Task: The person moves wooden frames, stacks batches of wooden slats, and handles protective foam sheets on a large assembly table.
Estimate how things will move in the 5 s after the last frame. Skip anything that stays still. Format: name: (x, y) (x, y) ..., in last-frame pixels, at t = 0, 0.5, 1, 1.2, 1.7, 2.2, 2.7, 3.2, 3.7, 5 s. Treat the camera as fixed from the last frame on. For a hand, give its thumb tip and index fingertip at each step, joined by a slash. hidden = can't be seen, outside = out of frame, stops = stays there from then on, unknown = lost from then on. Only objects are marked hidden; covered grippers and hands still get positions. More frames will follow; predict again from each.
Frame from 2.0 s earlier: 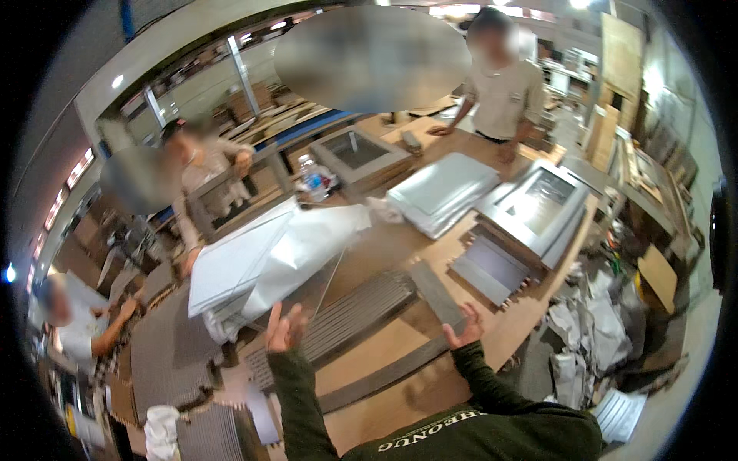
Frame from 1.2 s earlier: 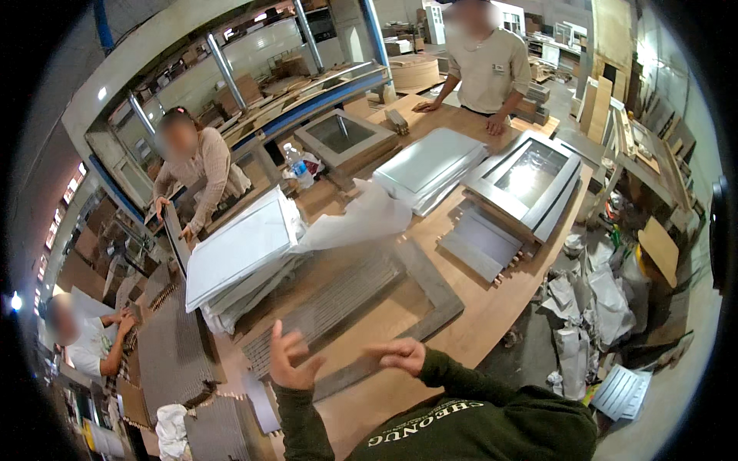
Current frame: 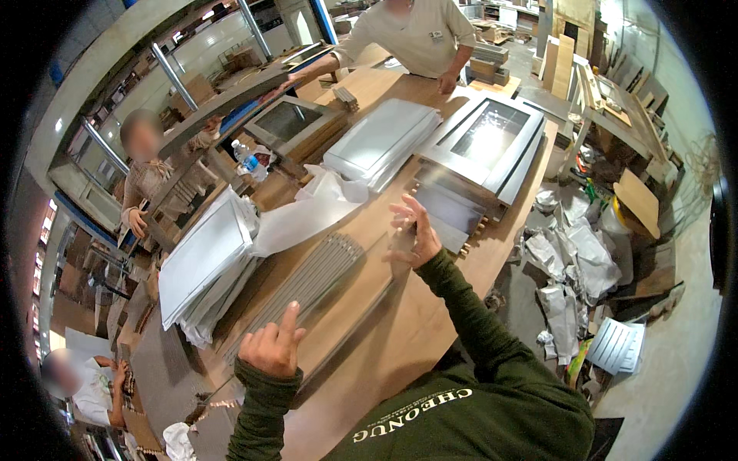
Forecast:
grey wooden door frame: (367, 322) (363, 319) (358, 328) (359, 328) (363, 320) (379, 312) (380, 308) (382, 311) (386, 309) (374, 295)
clear glass pane: (334, 302) (334, 299) (318, 327) (310, 328) (309, 327) (343, 300) (343, 297) (350, 298) (359, 296) (359, 292)
short grey dowelled rail: (245, 406) (245, 406) (245, 406) (245, 406) (245, 406) (253, 395) (243, 384) (241, 372) (269, 377) hidden
left hand: (301, 334)/(291, 303) (317, 339)/(308, 305) (218, 405)/(203, 384) (232, 399)/(248, 379) (219, 378)/(233, 362) (270, 406)/(248, 412) (268, 388)/(243, 387) (263, 374)/(239, 369) (288, 375)/(250, 372) (249, 374)/(231, 378)
right hand: (382, 262)/(406, 197) (372, 238)/(392, 208) (383, 223)/(397, 204) (386, 218)/(399, 200) (394, 215)/(405, 198) (405, 184)/(418, 177) (408, 185)/(422, 177) (412, 192)/(425, 182) (419, 188)/(427, 180) (246, 413)/(237, 405)

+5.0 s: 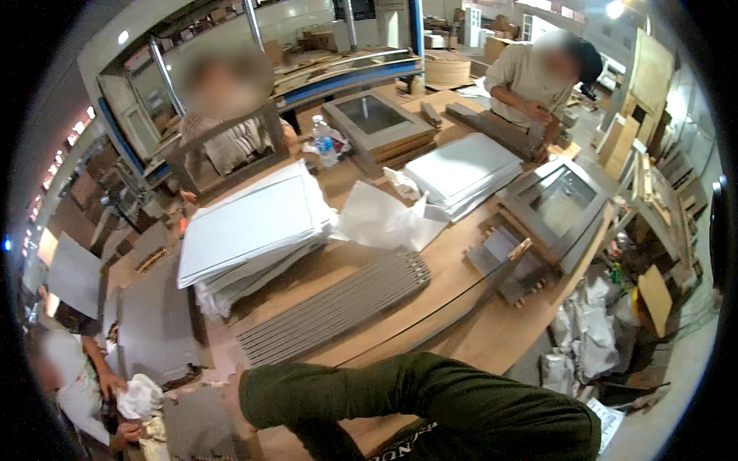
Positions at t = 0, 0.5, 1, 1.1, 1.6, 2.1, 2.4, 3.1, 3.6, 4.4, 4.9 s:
grey wooden door frame: (438, 325) (429, 335) (420, 339) (416, 343) (408, 351) (398, 357) (416, 346) (425, 343) (443, 351) (435, 350) (423, 345)
clear glass pane: (421, 317) (423, 330) (415, 340) (414, 345) (408, 351) (377, 337) (407, 320) (413, 319) (432, 327) (424, 323) (411, 322)
short grey dowelled rail: hidden hidden (294, 394) (293, 397) (300, 411) (286, 397) (304, 403) (318, 410) hidden hidden hidden
long grey wooden slat: (346, 326) (346, 326) (346, 326) (346, 326) (362, 336) (363, 301) (436, 294) (444, 298) (427, 298) (415, 301) (397, 304)
left hand: (279, 374)/(251, 370) (285, 386)/(261, 381) (288, 371)/(290, 365) (303, 356)/(298, 352) (328, 372)/(315, 347) (278, 361)/(264, 326) (321, 350)/(321, 308) (337, 375)/(324, 325) (328, 370)/(325, 332) (289, 373)/(285, 341) (225, 366)/(194, 346)
right hand: (254, 409)/(242, 397) (249, 426)/(232, 406) (525, 253)/(534, 231) (529, 254)/(536, 235) (530, 270)/(535, 248) (485, 260)/(496, 239) (463, 260)/(489, 241) (484, 263)/(501, 233) (460, 210)/(459, 215) (470, 203)/(474, 205) (442, 298)/(442, 273)

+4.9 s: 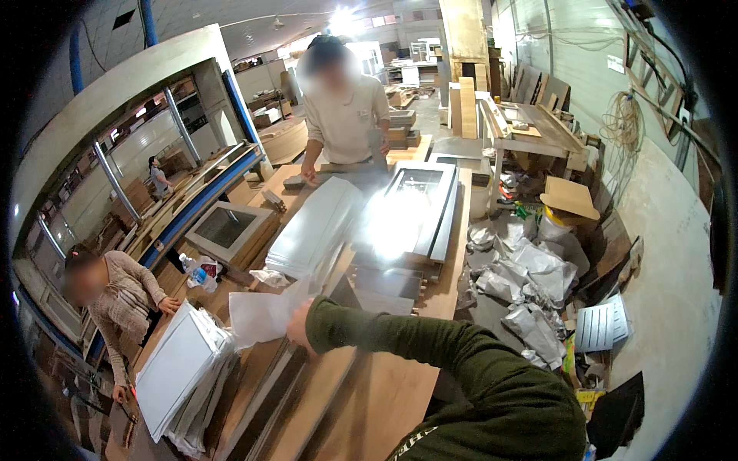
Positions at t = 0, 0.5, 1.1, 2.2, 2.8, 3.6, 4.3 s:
grey wooden door frame: (334, 398) (323, 413) (307, 432) (316, 422) (323, 441) (287, 450) (322, 434)
clear glass pane: (311, 386) (296, 408) (286, 421) (295, 421) (291, 433) (242, 429) (308, 427)
long grey wooden slat: (280, 380) (272, 402) (260, 413) (259, 411) (258, 419) (196, 380) (285, 414)
left hand: outside outside outside outside/(236, 455) (335, 433)/(338, 430) (220, 419)/(178, 368) outside/(250, 439)
right hand: (316, 357)/(307, 339) (319, 352)/(311, 334) (313, 370)/(293, 334) (279, 425)/(226, 399) (327, 371)/(295, 346) (330, 430)/(328, 427) (350, 330)/(350, 302)

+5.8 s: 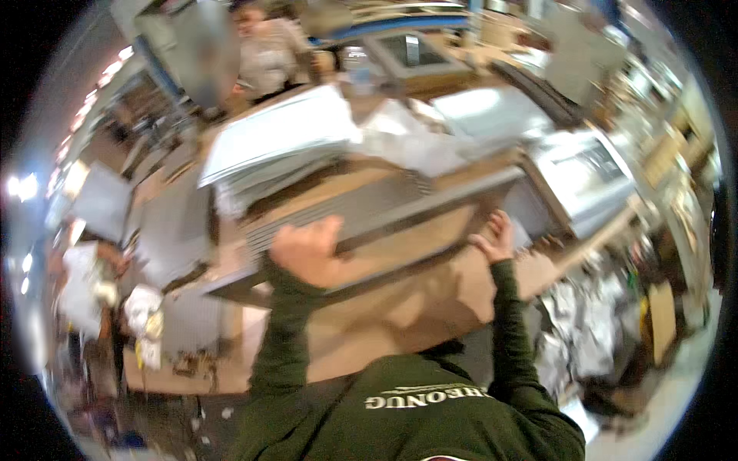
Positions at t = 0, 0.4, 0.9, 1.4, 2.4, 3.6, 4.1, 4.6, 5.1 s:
grey wooden door frame: (386, 267) (379, 264) (381, 271) (403, 284) (484, 258) (459, 244) (397, 264) (444, 259) (574, 201)
clear glass pane: (381, 242) (371, 241) (363, 240) (387, 206) (468, 190) (452, 225) (394, 247) (427, 234) (572, 195)
short grey dowelled rail: (240, 293) (252, 292) (247, 289) (226, 192) hidden hidden hidden (280, 266) (497, 204)
long grey wooden slat: (375, 219) (359, 213) (345, 201) (399, 131) (430, 118) (441, 194) (384, 224) (403, 163) (569, 148)
left hand: (362, 248)/(343, 221) (247, 294)/(204, 295) (260, 284)/(255, 278) (226, 254)/(190, 235) (339, 271)/(301, 228) (393, 241)/(363, 224) (373, 260)/(295, 237) (320, 264)/(295, 259) (471, 197)/(450, 192)
right hand: (477, 239)/(504, 214) (459, 231)/(481, 208) (459, 235)/(477, 216) (479, 223)/(476, 224) (489, 209)/(471, 191) (484, 219)/(504, 184) (475, 234)/(487, 211) (520, 253)/(530, 233) (614, 232)/(608, 223)

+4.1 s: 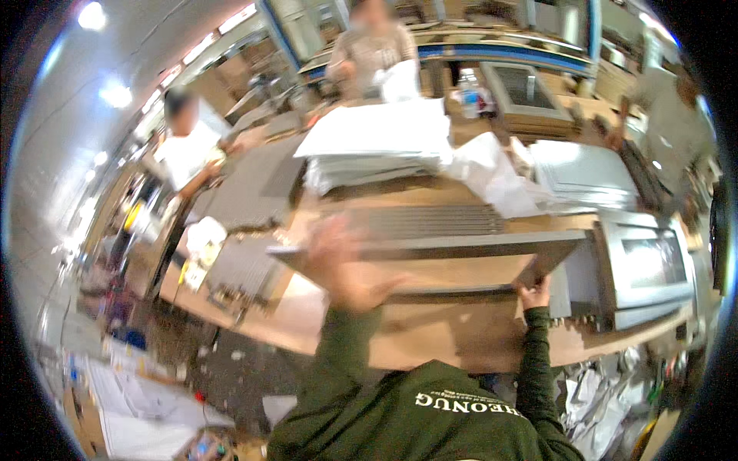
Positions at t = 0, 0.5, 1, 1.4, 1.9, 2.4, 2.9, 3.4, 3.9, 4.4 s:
grey wooden door frame: (432, 288) (470, 297) (614, 277) (649, 262) (647, 257) (645, 260) (642, 258) stops
clear glass pane: (436, 272) (463, 269) (617, 271) (652, 258) (652, 254) (649, 257) (646, 256) stops
short grey dowelled rail: hidden (327, 256) (546, 262) (609, 265) (607, 264) (604, 273) (603, 270) (603, 262) stops
long grey wooden slat: (432, 248) (453, 195) (616, 215) (646, 220) (640, 214) (636, 216) (631, 214) stops
bunch of short grey slats: (574, 288) (574, 288) (574, 288) (574, 288) (574, 288) (574, 288) (574, 288) (568, 273) (559, 262) (562, 268)
left hand: (395, 274)/(335, 234) (365, 266)/(346, 254) (521, 246)/(504, 235) (594, 241)/(577, 233) (601, 214)/(591, 193) (597, 221)/(584, 212) (591, 214)/(579, 202) (549, 295)/(535, 267) (542, 294)/(523, 263) (552, 303)/(545, 281)
right hand: (514, 283)/(534, 264) (548, 315)/(567, 298) (649, 322)/(647, 311) (668, 283)/(672, 304) (638, 302)/(652, 307) (635, 307)/(652, 308) (630, 306)/(646, 306) (635, 310)/(651, 305) (564, 301)/(574, 270) (561, 289)/(569, 270)

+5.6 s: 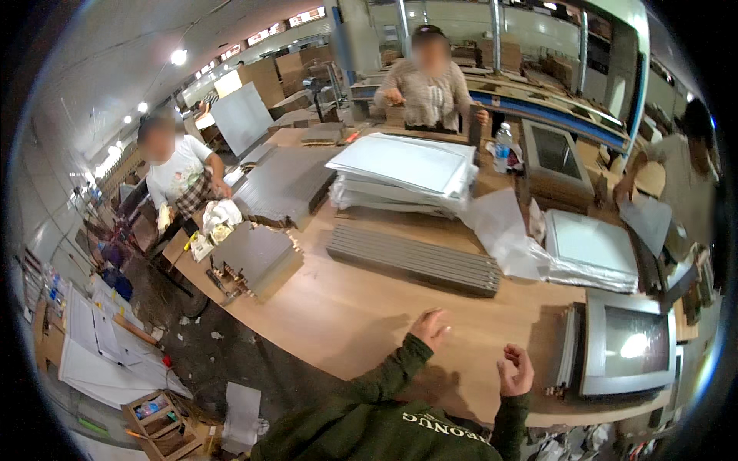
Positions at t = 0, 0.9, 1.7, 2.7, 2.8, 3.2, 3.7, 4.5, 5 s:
batch of long grey slats: (317, 187) (292, 180) (306, 177) (315, 179) (315, 176) (313, 177) (315, 175) (239, 228) (258, 253)
left hand: (448, 328)/(441, 311) (296, 234)/(284, 217) (316, 232)/(304, 213) (304, 219)/(304, 214) (307, 218)/(306, 213) (310, 218)/(307, 212) (322, 221)/(309, 201) (235, 270)/(238, 243) (259, 299)/(260, 283)
right hand: (500, 362)/(510, 348) (350, 312)/(353, 307) (333, 299)/(339, 297) (334, 298)/(339, 296) (335, 298)/(341, 296) (335, 299)/(342, 297) (331, 296)/(337, 296) (284, 249)/(265, 257) (306, 257)/(286, 254)

